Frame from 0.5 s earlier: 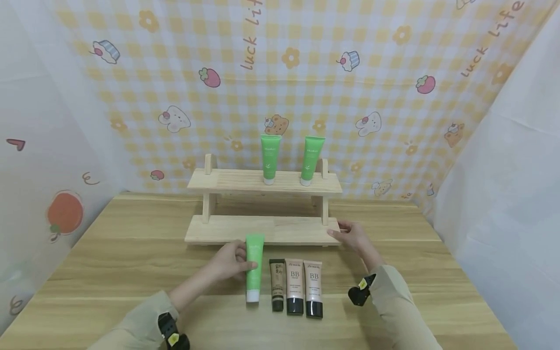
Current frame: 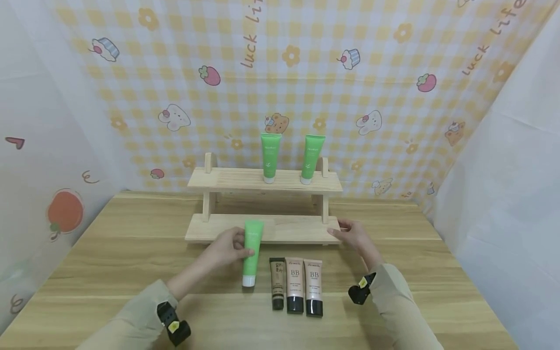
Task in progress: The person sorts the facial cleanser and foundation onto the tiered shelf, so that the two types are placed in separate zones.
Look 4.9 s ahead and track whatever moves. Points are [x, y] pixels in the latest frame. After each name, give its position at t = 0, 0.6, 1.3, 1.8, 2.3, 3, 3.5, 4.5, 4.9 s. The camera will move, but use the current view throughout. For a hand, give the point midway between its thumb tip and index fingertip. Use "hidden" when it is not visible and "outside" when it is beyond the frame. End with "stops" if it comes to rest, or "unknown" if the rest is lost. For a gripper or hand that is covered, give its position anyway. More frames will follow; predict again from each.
green facial cleanser tube: [251, 252] [244, 236] [237, 216] [230, 199] [224, 181] [219, 167] [216, 158] [220, 153] [221, 154]
left hand: [246, 245] [238, 228] [231, 210] [223, 194] [216, 178] [211, 164] [208, 156] stops

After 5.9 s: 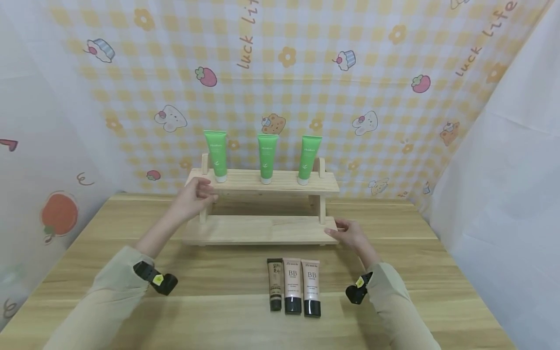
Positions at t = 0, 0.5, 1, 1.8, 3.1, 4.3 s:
left hand: [208, 190] [214, 200] [225, 216] [244, 240] [263, 268] [278, 280]

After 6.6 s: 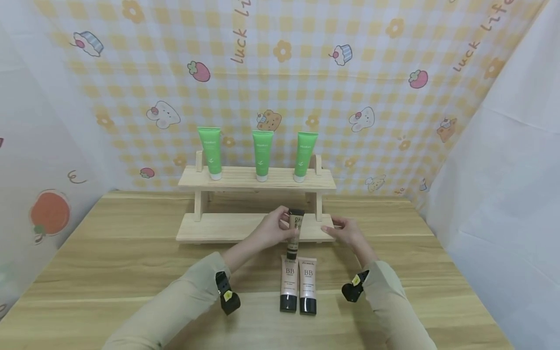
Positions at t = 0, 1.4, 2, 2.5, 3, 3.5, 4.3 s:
small brown foundation tube: [294, 233] [302, 211] stops
left hand: [293, 224] [302, 207] [303, 212] [296, 215] [292, 232] [283, 257] [286, 280]

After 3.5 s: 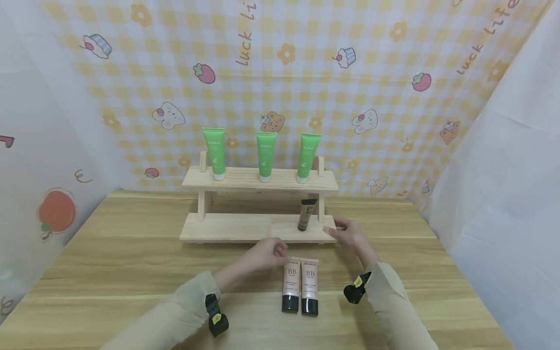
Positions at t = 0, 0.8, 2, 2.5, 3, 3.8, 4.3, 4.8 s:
pink BB cream tube with black cap: [291, 284] [291, 284] [292, 284] [292, 284] [291, 282] [290, 278] [284, 266] [278, 257]
left hand: [286, 257] [289, 281] [292, 283] [292, 282] [290, 281] [288, 276] [281, 262] [276, 253]

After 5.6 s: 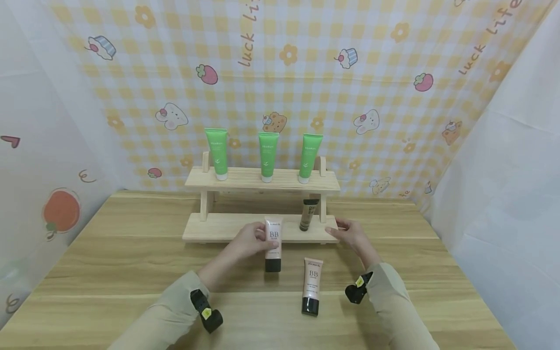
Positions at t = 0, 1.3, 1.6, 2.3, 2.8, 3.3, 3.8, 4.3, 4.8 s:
pink BB cream tube with black cap: [273, 245] [268, 225] [267, 220] [264, 211] stops
left hand: [271, 241] [265, 221] [265, 217] [263, 207] [263, 207] [263, 210] [262, 211] [261, 210] [251, 216]

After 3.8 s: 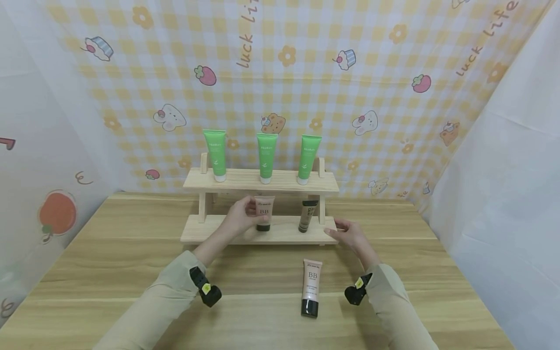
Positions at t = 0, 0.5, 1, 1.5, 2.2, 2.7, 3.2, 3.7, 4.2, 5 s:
left hand: [261, 212] [260, 212] [250, 217] [250, 229] [268, 245] [279, 252] [286, 259] [293, 264] [298, 270] [305, 284]

